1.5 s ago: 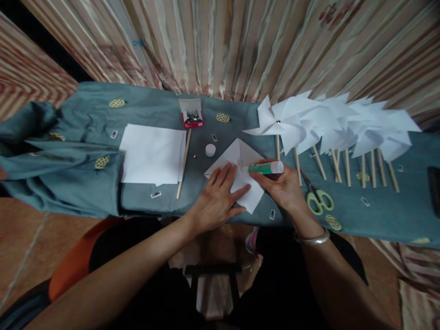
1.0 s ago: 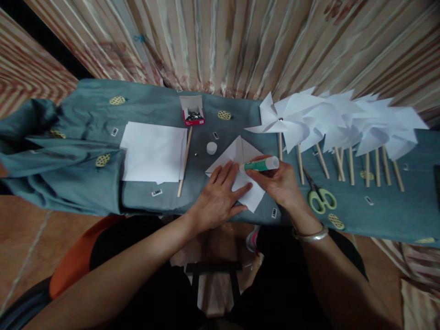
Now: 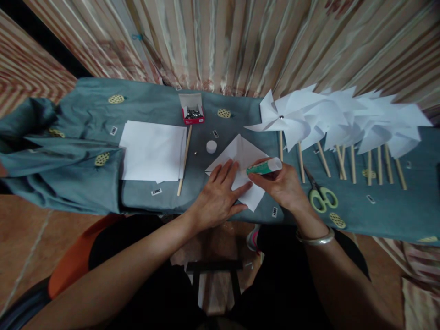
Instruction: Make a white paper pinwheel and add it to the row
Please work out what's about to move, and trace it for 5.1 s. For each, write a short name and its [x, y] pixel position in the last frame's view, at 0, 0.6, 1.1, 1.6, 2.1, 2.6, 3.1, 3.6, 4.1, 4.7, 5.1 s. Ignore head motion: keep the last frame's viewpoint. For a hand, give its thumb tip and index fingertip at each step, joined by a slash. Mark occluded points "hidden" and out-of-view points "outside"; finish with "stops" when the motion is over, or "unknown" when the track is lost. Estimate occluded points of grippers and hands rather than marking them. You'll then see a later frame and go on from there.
green and white glue stick: [265, 167] [267, 163] [263, 159] [257, 158] [253, 159] [253, 162] [258, 163] [261, 161] [258, 157] [254, 159] [284, 149]
right hand: [249, 175]/[252, 170] [252, 171]/[255, 171] [249, 167]/[252, 168] [244, 167]/[250, 166] [243, 170]/[247, 169] [243, 172]/[247, 171] [248, 174]/[250, 174] [250, 172]/[252, 171] [247, 168]/[250, 168] [243, 170]/[247, 170] [266, 158]/[266, 154]

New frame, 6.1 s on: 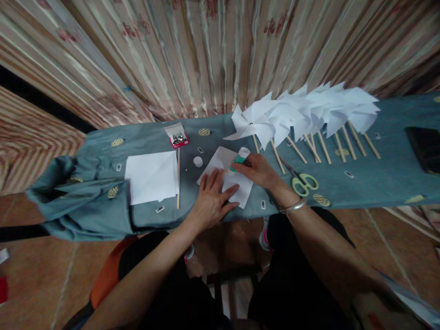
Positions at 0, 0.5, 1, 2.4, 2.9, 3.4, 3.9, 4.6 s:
green and white glue stick: [240, 159] [247, 153] [237, 156] [221, 169] [205, 151] stops
white glue stick cap: [198, 161] [198, 161] [199, 161] [207, 171] [194, 157] stops
left hand: [236, 204]/[238, 187] [234, 201]/[235, 184] [200, 164]/[203, 156] [215, 175]/[214, 166] [201, 163]/[199, 149] [229, 202]/[231, 195] [234, 205]/[236, 204] [229, 203]/[236, 196]
right hand: [232, 166]/[239, 171] [240, 154]/[239, 158] [232, 160]/[232, 154] [222, 167]/[222, 162] [245, 167]/[242, 165] [251, 193]/[238, 187] [243, 199]/[242, 199] [241, 193]/[242, 197]

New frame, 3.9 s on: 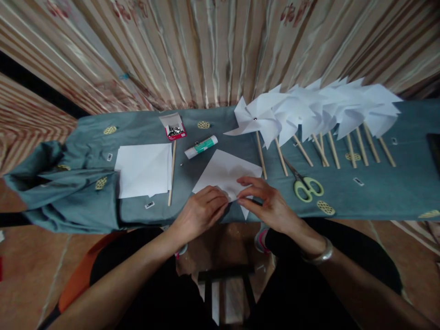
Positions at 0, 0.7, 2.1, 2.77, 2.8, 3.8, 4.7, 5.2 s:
left hand: [229, 206]/[231, 206] [224, 204]/[232, 197] [226, 204]/[230, 197] [218, 201]/[225, 193] [222, 204]/[228, 195] [223, 215]/[232, 206] stops
right hand: [239, 201]/[238, 201] [238, 193]/[238, 198] [243, 192]/[228, 180] [252, 191]/[240, 182] [251, 191]/[240, 183] [239, 197]/[239, 199] [235, 195]/[236, 192] [237, 196]/[225, 190]

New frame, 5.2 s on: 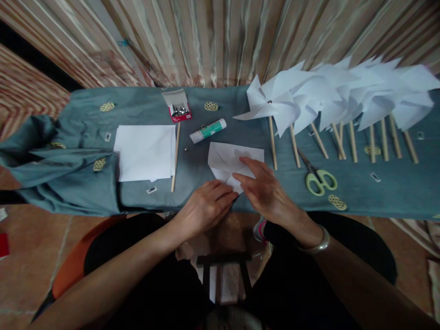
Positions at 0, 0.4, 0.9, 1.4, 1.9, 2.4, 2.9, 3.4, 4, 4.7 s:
left hand: [231, 203]/[238, 197] [233, 201]/[237, 195] [217, 186]/[221, 183] [236, 203]/[236, 193] [228, 196]/[229, 196] [227, 198]/[228, 198] [230, 204]/[240, 195] [231, 203]/[238, 195] [231, 203]/[238, 196] [233, 201]/[235, 198]
right hand: [243, 185]/[231, 178] [245, 185]/[228, 177] [261, 170]/[249, 156] [256, 180]/[243, 174] [265, 185]/[248, 179] [256, 190]/[250, 187] [242, 179]/[238, 176] [239, 177]/[236, 178] [238, 178]/[233, 177] [240, 183]/[226, 180]

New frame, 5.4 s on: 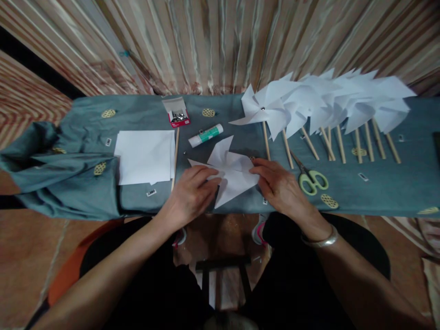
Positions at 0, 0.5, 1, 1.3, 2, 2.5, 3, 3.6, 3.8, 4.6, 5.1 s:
left hand: [214, 188]/[222, 182] [229, 199]/[232, 196] [227, 204]/[230, 202] [227, 203]/[231, 202] [231, 206]/[240, 199] [232, 207]/[239, 200] [232, 206]/[240, 200] [232, 206]/[239, 200] [234, 207]/[240, 199] [242, 207]/[238, 185] [242, 207]/[236, 185]
right hand: [262, 177]/[247, 174] [266, 182]/[248, 174] [263, 185]/[245, 180] [253, 191]/[250, 190] [242, 183]/[240, 184] [240, 183]/[240, 186] [241, 184]/[240, 186] [244, 187]/[229, 179] [244, 190]/[228, 180] [243, 187]/[228, 177] [247, 186]/[232, 177]

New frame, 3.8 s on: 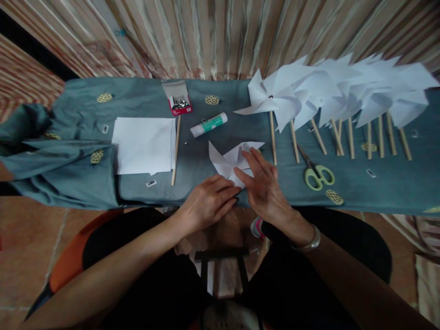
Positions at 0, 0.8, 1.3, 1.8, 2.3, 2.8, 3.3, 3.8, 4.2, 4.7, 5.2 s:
white paper square (pinwheel head): [235, 167] [236, 167] [236, 167] [236, 167] [235, 166] [235, 167] [233, 166] [231, 167] [231, 165] [232, 162] [228, 152]
left hand: [236, 200]/[242, 192] [244, 201]/[240, 178] [244, 201]/[239, 178] [243, 198]/[239, 177] [243, 198]/[239, 178] [243, 199]/[240, 179] [231, 194]/[230, 167] [203, 170]/[199, 161] [223, 160]/[228, 163] [219, 163]/[231, 160] [239, 160]/[225, 150]
right hand: [246, 183]/[230, 172] [245, 180]/[231, 170] [249, 179]/[235, 169] [247, 180]/[232, 170] [244, 178]/[230, 168] [245, 184]/[232, 172] [239, 187]/[229, 172] [241, 175]/[229, 173] [239, 174]/[227, 172] [225, 201]/[229, 163] [222, 195]/[225, 154]

